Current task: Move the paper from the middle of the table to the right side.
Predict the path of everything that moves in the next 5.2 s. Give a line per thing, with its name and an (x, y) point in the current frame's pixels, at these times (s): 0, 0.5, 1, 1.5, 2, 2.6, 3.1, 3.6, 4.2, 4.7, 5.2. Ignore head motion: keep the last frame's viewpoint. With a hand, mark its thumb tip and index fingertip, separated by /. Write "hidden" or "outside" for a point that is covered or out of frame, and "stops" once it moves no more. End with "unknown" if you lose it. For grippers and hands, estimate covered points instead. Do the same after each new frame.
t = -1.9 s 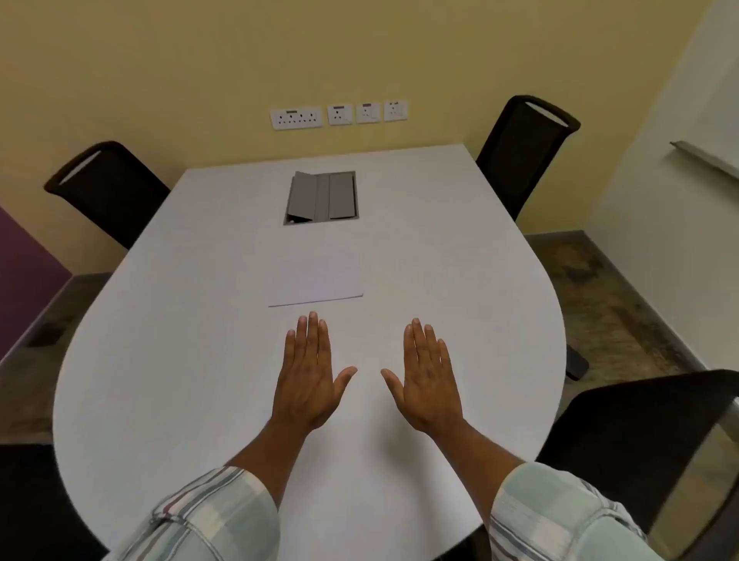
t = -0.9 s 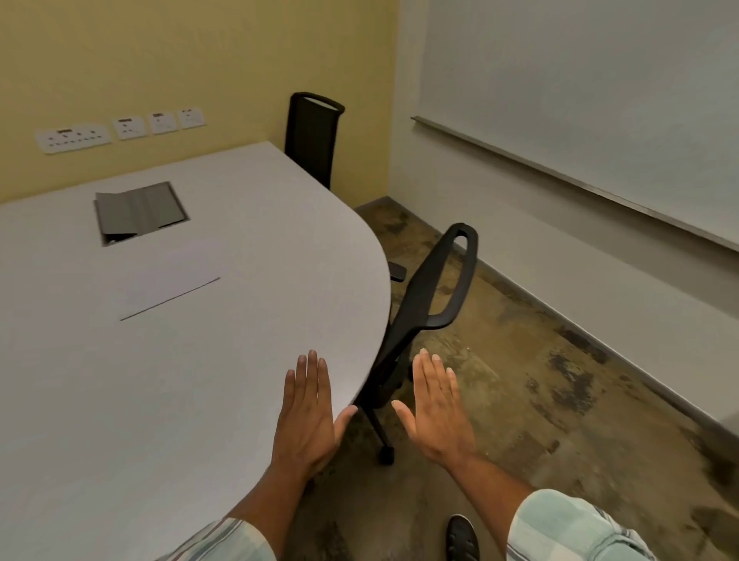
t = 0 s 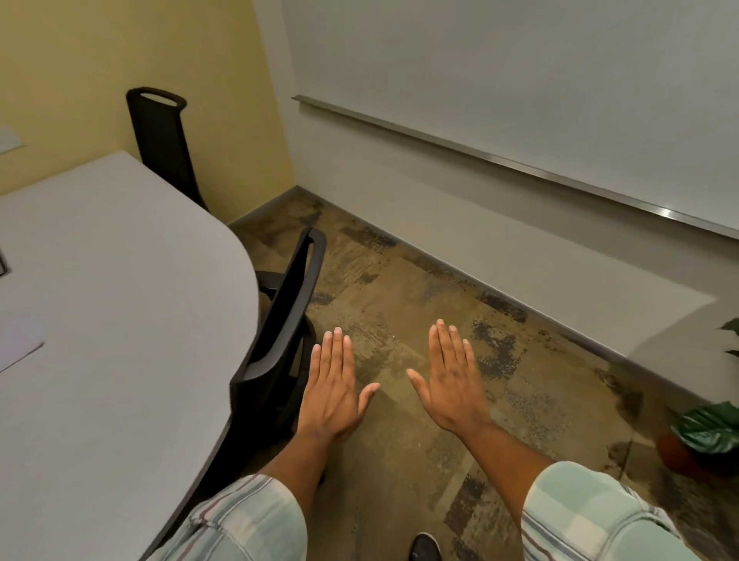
left hand: (378, 379)/(346, 337) (419, 283)/(391, 252) (398, 206)/(376, 187) (353, 167)/(329, 156) (296, 149)/(269, 145) (203, 173)/(172, 174) (142, 194)/(108, 204) (98, 214)/(68, 233) (43, 272)/(29, 301) (24, 331)/(25, 356) (17, 336)/(19, 359)
right hand: (414, 367)/(440, 327) (440, 278)/(460, 248) (419, 202)/(433, 181) (366, 164)/(373, 146) (302, 139)/(300, 126) (207, 155)/(195, 141) (145, 185)/(121, 175) (93, 209)/(66, 214) (46, 257)/(22, 264) (16, 303)/(3, 307) (17, 311)/(5, 315)

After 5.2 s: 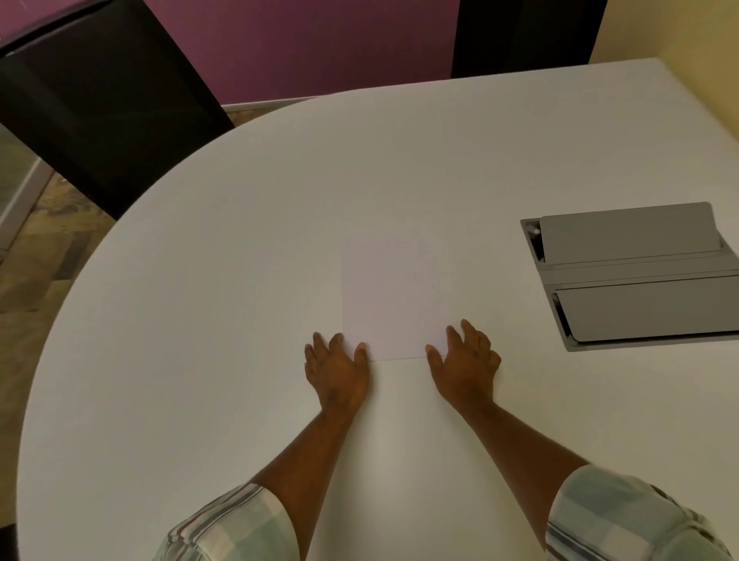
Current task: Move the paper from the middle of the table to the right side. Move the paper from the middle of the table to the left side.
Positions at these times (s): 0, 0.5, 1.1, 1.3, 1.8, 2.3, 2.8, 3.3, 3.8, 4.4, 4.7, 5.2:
white paper sheet: (397, 295) (397, 294) (403, 280) (423, 292) (501, 368) (633, 493) (694, 527) (701, 528) (708, 510) stops
left hand: (359, 344)/(337, 336) (352, 291)/(359, 316) (358, 286)/(364, 289) (373, 303)/(375, 309) (463, 394)/(462, 402) (608, 531)/(594, 543) outside outside outside/(709, 533) outside/(692, 511) (632, 541)/(607, 463) (463, 431)/(434, 378)
right hand: (431, 348)/(452, 331) (432, 353)/(451, 328) (452, 339)/(476, 319) (490, 328)/(509, 317) (603, 423)/(598, 410) outside outside outside outside outside outside/(732, 532) (509, 442)/(538, 398)

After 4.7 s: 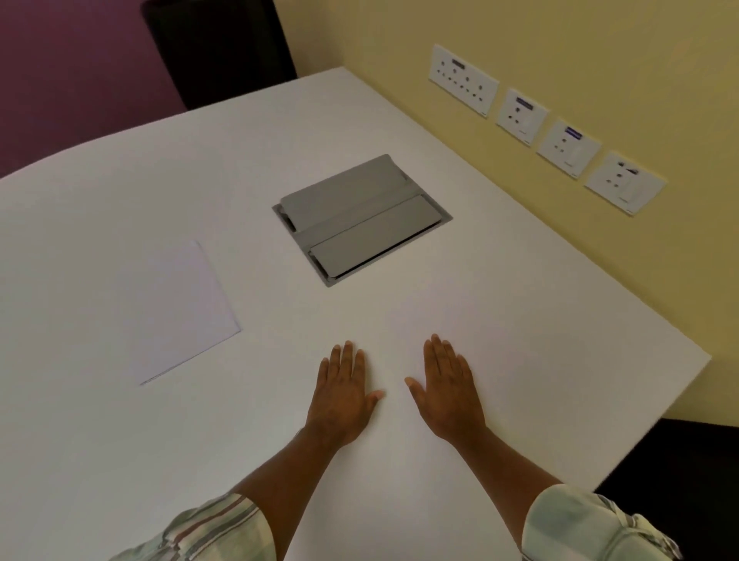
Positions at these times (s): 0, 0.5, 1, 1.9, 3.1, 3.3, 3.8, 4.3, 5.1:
white paper sheet: (179, 310) (179, 310) (179, 310) (179, 304) (185, 356) (164, 403) (67, 546) outside (77, 545)
left hand: (379, 387)/(356, 347) (244, 380)/(213, 352) (146, 372)/(112, 373) (99, 330)/(125, 343) (101, 422)/(98, 432) (58, 481)/(48, 492) outside outside outside
right hand: (412, 378)/(433, 347) (278, 367)/(297, 327) (217, 350)/(242, 315) (216, 346)/(244, 316) (222, 339)/(235, 353) (200, 393)/(222, 407) outside outside outside

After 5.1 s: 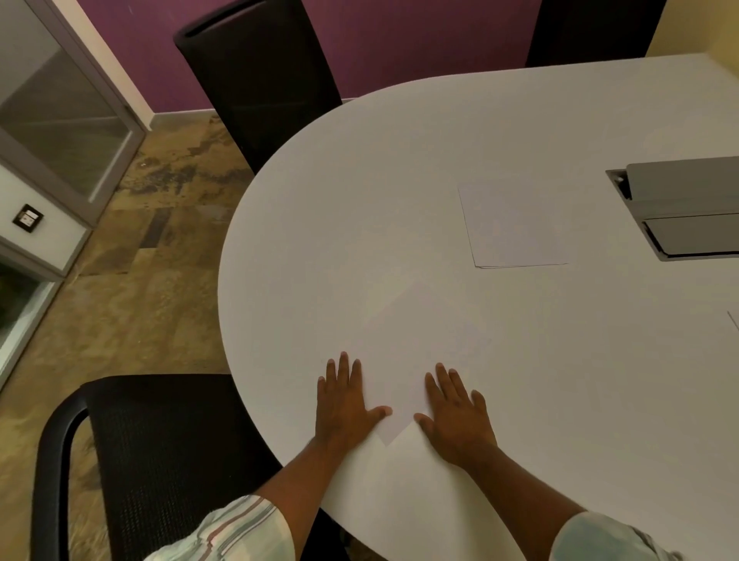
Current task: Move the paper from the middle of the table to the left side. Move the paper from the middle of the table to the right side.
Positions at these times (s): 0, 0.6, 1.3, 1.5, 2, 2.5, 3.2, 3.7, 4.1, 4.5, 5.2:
left hand: (389, 404)/(351, 357) (406, 429)/(371, 381) (360, 548)/(285, 483) outside/(150, 528) outside outside outside outside outside (61, 98)/(53, 81) (161, 30)/(158, 18)
right hand: (419, 410)/(432, 372) (455, 432)/(476, 389) (418, 539)/(439, 443) outside/(346, 456) outside outside outside outside/(18, 174) (18, 149)/(54, 128) (79, 102)/(108, 85) (176, 29)/(201, 22)

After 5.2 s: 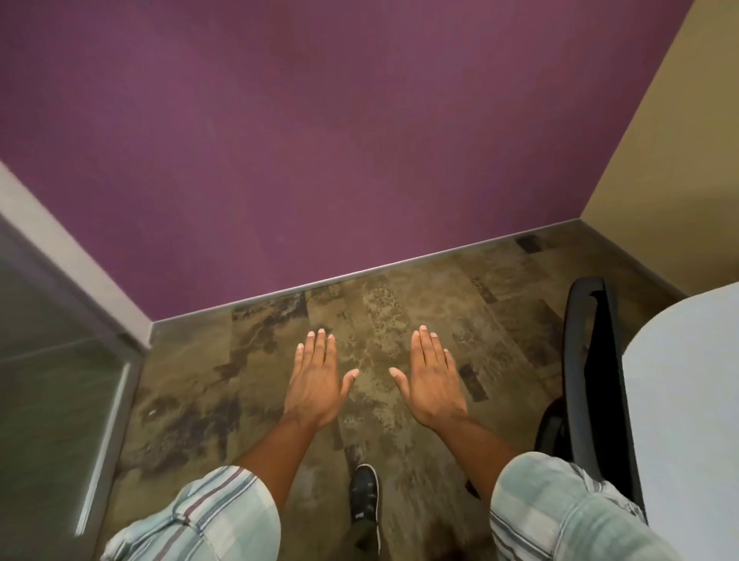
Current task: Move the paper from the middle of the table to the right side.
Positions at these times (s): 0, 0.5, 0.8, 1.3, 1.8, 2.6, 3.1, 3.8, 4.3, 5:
left hand: (356, 361)/(330, 329) (400, 251)/(388, 230) (444, 221)/(436, 201) (535, 192)/(529, 175) (642, 195)/(648, 177) outside outside outside outside outside
right hand: (395, 360)/(419, 329) (428, 253)/(455, 241) (471, 227)/(498, 220) (562, 200)/(591, 199) (665, 202)/(704, 207) outside outside outside outside outside

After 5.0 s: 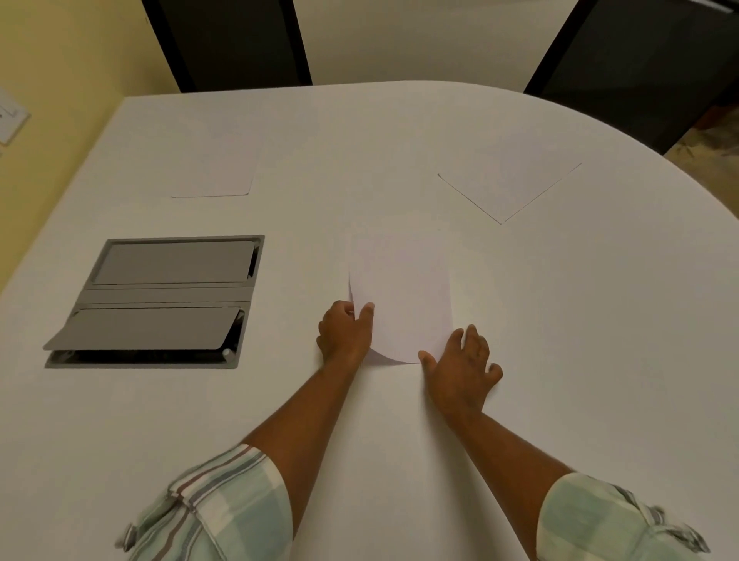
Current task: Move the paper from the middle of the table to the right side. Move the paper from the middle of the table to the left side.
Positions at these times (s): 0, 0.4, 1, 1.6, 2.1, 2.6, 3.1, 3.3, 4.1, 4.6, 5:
white paper sheet: (401, 297) (403, 295) (459, 299) (574, 395) (619, 464) (618, 463) (624, 448) stops
white paper sheet: hidden hidden (390, 297) (390, 297) (390, 297) (390, 297) (390, 297) (390, 297) (390, 297) (390, 297) (401, 308)
left hand: (366, 302)/(354, 308) (354, 306)/(361, 294) (419, 340)/(417, 321) (537, 401)/(518, 375) (539, 446)/(521, 421) (555, 475)/(523, 425) (576, 503)/(549, 436) (573, 499)/(549, 434) (425, 410)/(398, 366) (367, 356)/(342, 335) (347, 333)/(343, 336)
right hand: (426, 350)/(463, 331) (430, 348)/(465, 330) (535, 373)/(541, 381) (672, 482)/(667, 490) (722, 514)/(733, 514) (685, 525)/(719, 500) (653, 538)/(686, 506) (654, 536)/(686, 505) (474, 421)/(499, 380) (394, 382)/(415, 341) (397, 403)/(418, 360)

